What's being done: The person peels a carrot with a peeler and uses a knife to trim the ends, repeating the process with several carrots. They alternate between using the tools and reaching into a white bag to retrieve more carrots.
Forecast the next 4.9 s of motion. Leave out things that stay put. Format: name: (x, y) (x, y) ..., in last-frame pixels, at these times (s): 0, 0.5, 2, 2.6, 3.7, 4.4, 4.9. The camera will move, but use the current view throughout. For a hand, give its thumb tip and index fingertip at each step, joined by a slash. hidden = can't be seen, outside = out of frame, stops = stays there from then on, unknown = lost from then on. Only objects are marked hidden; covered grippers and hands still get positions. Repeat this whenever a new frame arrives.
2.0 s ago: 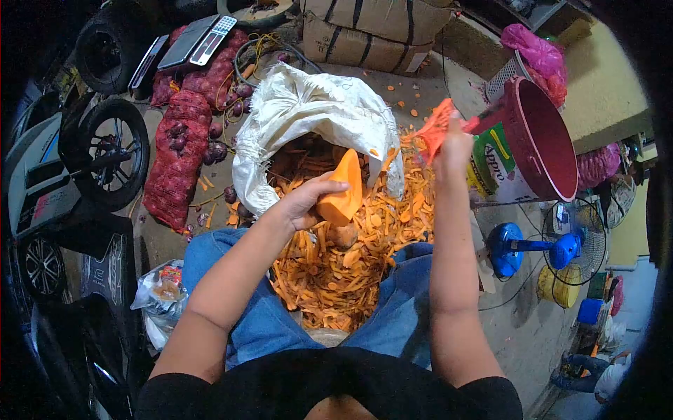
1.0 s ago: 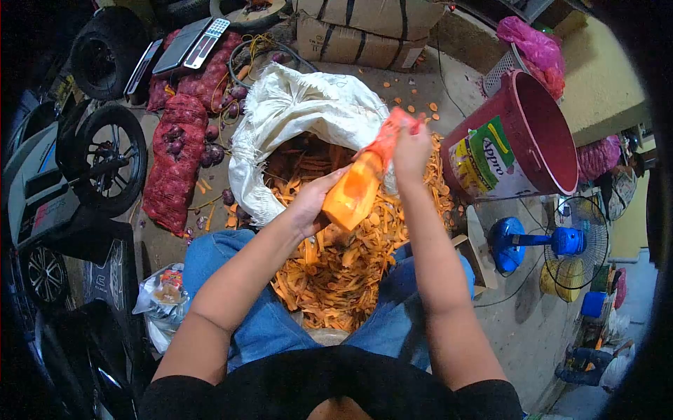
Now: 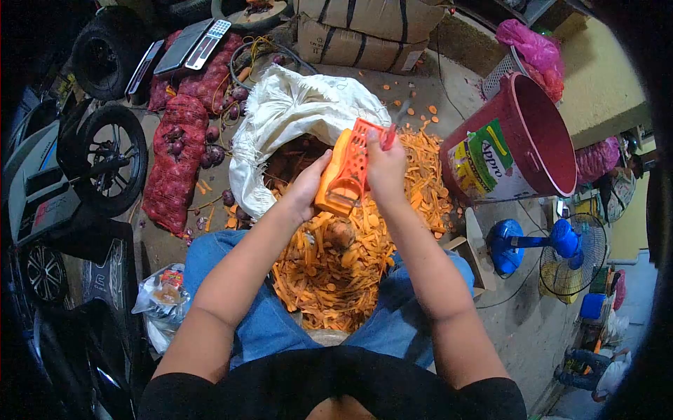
large orange carrot: (332, 174) (348, 192) (319, 160) (337, 166) (320, 158) (333, 165) (341, 195)
orange plastic peeler: (354, 165) (376, 150) (337, 211) (370, 191) (379, 179) (412, 157) (473, 152)
red-handled knife: (394, 126) (408, 129) (346, 141) (373, 137) (406, 144) (444, 117) (517, 129)
left hand: (330, 150)/(351, 159) (355, 211)/(362, 173) (322, 145)/(325, 138) (325, 183)/(328, 168) (279, 136)/(327, 132) (300, 138)/(334, 145) (332, 174)/(334, 184)
right hand: (373, 130)/(369, 134) (391, 125)/(390, 134) (326, 170)/(316, 169) (358, 151)/(355, 153) (389, 148)/(378, 148) (419, 128)/(411, 130) (488, 129)/(482, 128)

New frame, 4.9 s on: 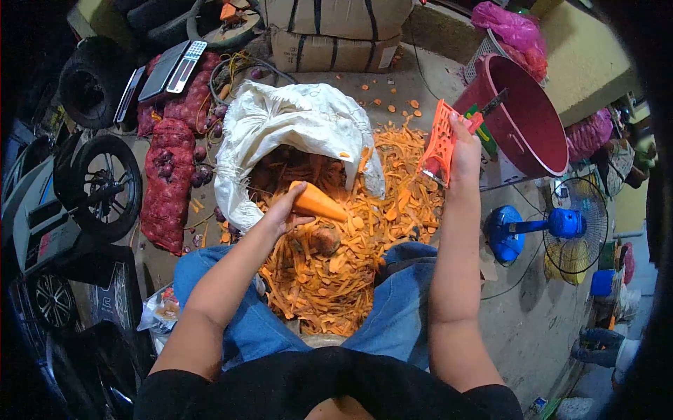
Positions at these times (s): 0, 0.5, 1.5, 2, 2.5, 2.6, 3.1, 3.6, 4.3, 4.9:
large orange carrot: (317, 202) (532, 86) hidden hidden hidden hidden hidden hidden hidden hidden
large orange carrot: hidden hidden hidden hidden hidden hidden hidden (274, 147) (312, 191) (307, 208)
orange plastic peeler: (440, 143) (519, 155) (398, 137) (375, 141) (368, 142) (368, 143) (370, 145) (406, 142) (354, 151) (316, 178)
red-handled knife: (485, 111) (551, 166) (437, 103) (406, 99) (395, 101) (395, 102) (391, 110) (447, 114) (398, 114) (348, 138)
left hand: (304, 182)/(310, 192) (521, 82)/(481, 57) (260, 183)/(256, 178) (245, 170)/(243, 171) (271, 169)/(264, 159) (270, 172)/(265, 159) (269, 187)/(266, 171) (235, 143)/(264, 141) (300, 183)/(323, 187) (301, 174)/(326, 183)
right hand: (453, 116)/(447, 116) (543, 146)/(534, 139) (409, 108)/(405, 110) (383, 112)/(382, 122) (374, 116)/(373, 122) (373, 116)/(373, 123) (374, 121)/(376, 127) (424, 114)/(417, 117) (369, 119)/(357, 128) (329, 141)/(328, 148)

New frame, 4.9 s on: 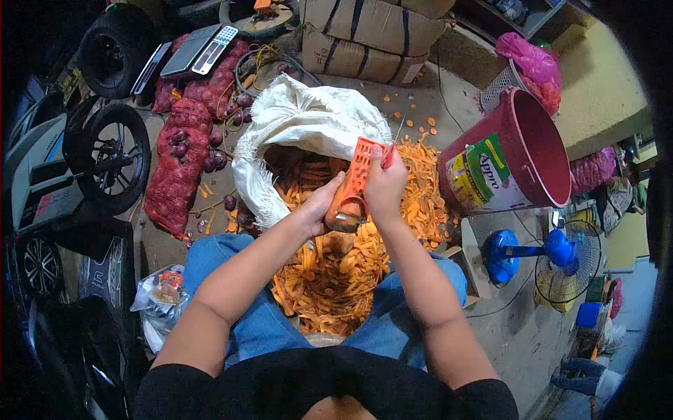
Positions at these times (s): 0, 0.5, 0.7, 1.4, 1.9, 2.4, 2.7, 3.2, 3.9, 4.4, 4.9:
large orange carrot: (341, 206) (342, 195) (338, 202) (341, 202) (343, 189) (342, 199) (365, 226) (344, 203) (344, 209) (360, 206) (354, 204)
orange plastic peeler: (357, 178) (364, 165) (353, 179) (356, 180) (408, 153) (358, 176) (420, 152) (355, 178) (349, 181) (419, 153) (379, 163)
red-handled knife: (393, 146) (401, 148) (384, 151) (388, 154) (452, 138) (395, 152) (452, 146) (387, 153) (379, 159) (457, 145) (411, 148)
left hand: (340, 173)/(361, 185) (341, 168)/(359, 176) (339, 167)/(358, 178) (344, 167)/(362, 176) (339, 161)/(359, 175) (342, 165)/(361, 172) (370, 196)/(379, 211) (341, 166)/(360, 174) (343, 167)/(362, 172) (360, 180)/(377, 195) (355, 176)/(368, 191)
right hand: (376, 146)/(372, 152) (382, 141)/(378, 150) (371, 149)/(369, 154) (375, 150)/(374, 159) (431, 134)/(421, 141) (380, 150)/(374, 158) (441, 141)/(437, 147) (373, 149)/(371, 156) (365, 152)/(365, 160) (441, 139)/(435, 146) (402, 142)/(399, 149)

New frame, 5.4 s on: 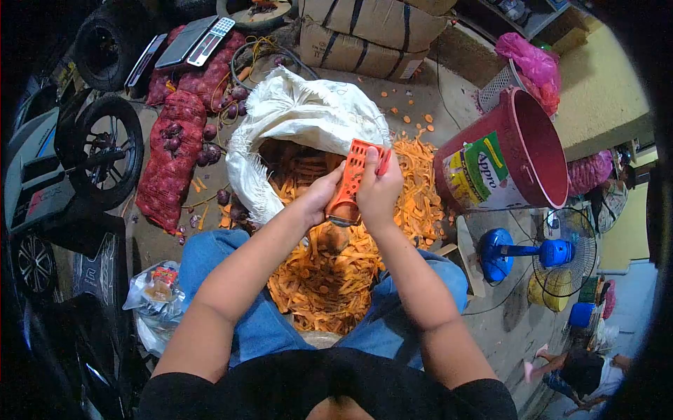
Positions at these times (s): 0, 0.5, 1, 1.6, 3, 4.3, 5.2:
large orange carrot: (340, 205) (350, 194) (361, 210) (342, 196) (342, 199) (348, 193) (342, 202)
orange plastic peeler: (351, 178) (405, 149) (416, 149) (360, 173) (354, 176) (380, 157) (354, 177)
red-handled knife: (387, 156) (449, 141) (451, 146) (395, 151) (386, 153) (426, 138) (387, 154)
left hand: (344, 161)/(363, 172) (349, 168)/(365, 179) (364, 178)/(380, 198) (344, 158)/(362, 168) (341, 156)/(363, 166) (349, 167)/(369, 180) (342, 160)/(365, 170)
right hand: (376, 148)/(372, 154) (427, 133)/(419, 136) (440, 139)/(433, 145) (383, 147)/(379, 153) (372, 149)/(371, 154) (406, 136)/(398, 142) (377, 149)/(373, 156)

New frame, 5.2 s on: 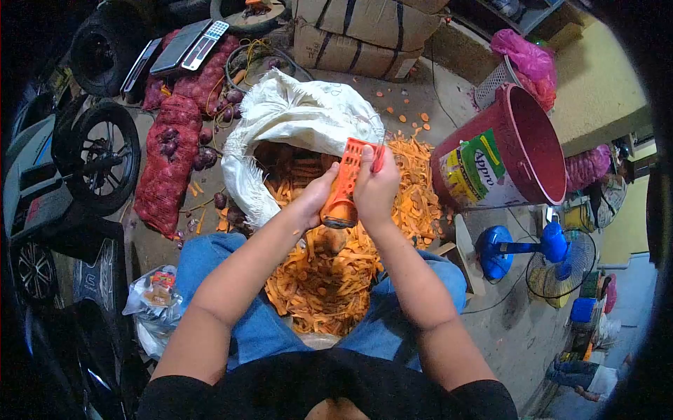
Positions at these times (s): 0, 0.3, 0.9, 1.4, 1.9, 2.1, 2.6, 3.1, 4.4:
large orange carrot: (336, 204) (358, 227) (329, 179) (322, 171) (323, 168) (327, 171) (326, 177) (317, 178) (312, 174)
orange plastic peeler: (347, 178) (419, 150) (374, 204) (364, 203) (351, 213) (354, 209) (355, 191) (371, 187) (364, 178)
red-handled knife: (380, 154) (454, 145) (369, 169) (362, 163) (338, 176) (342, 177) (351, 168) (374, 152) (370, 141)
left hand: (336, 162)/(359, 171) (366, 189)/(378, 213) (339, 181)/(330, 162) (329, 176)/(333, 154) (332, 181)/(332, 149) (337, 186)/(338, 153) (333, 195)/(334, 156) (318, 192)/(323, 160) (314, 173)/(322, 159)
right hand: (370, 150)/(366, 157) (439, 138)/(435, 146) (382, 190)/(385, 182) (373, 187)/(377, 183) (357, 197)/(361, 191) (363, 193)/(368, 188) (363, 184)/(367, 181) (377, 169)/(383, 171) (375, 164)/(377, 164)

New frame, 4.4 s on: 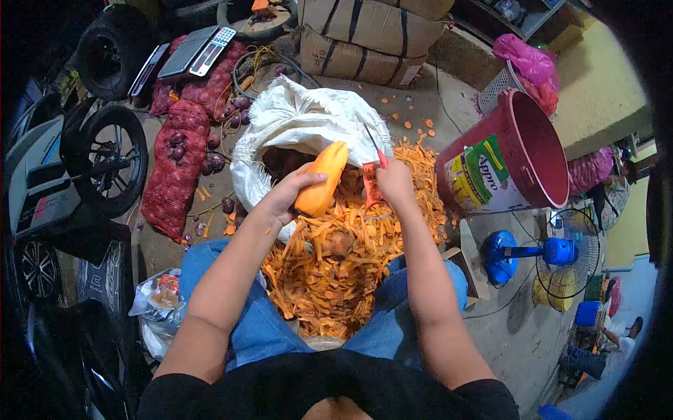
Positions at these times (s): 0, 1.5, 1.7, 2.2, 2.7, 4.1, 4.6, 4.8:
large orange carrot: (322, 180) (347, 205) (341, 192) (339, 191) (357, 216) (354, 209) (343, 181) (344, 176)
orange plastic peeler: (371, 184) (424, 149) (383, 155) (377, 159) (403, 146) (403, 147) (390, 156) (399, 155)
red-handled knife: (376, 147) (462, 141) (429, 132) (425, 132) (437, 137) (436, 140) (434, 128) (446, 130)
left hand: (324, 179)/(331, 165) (343, 185)/(358, 197) (342, 172)/(351, 174) (332, 168)/(351, 177) (359, 194)/(371, 199) (352, 182)/(369, 200) (335, 167)/(351, 168) (339, 168)/(354, 168)
right hand: (382, 170)/(383, 170) (446, 137)/(437, 146) (406, 131)/(398, 141) (402, 133)/(393, 143) (425, 129)/(421, 136) (424, 132)/(419, 138) (411, 130)/(403, 137) (419, 134)/(412, 147)

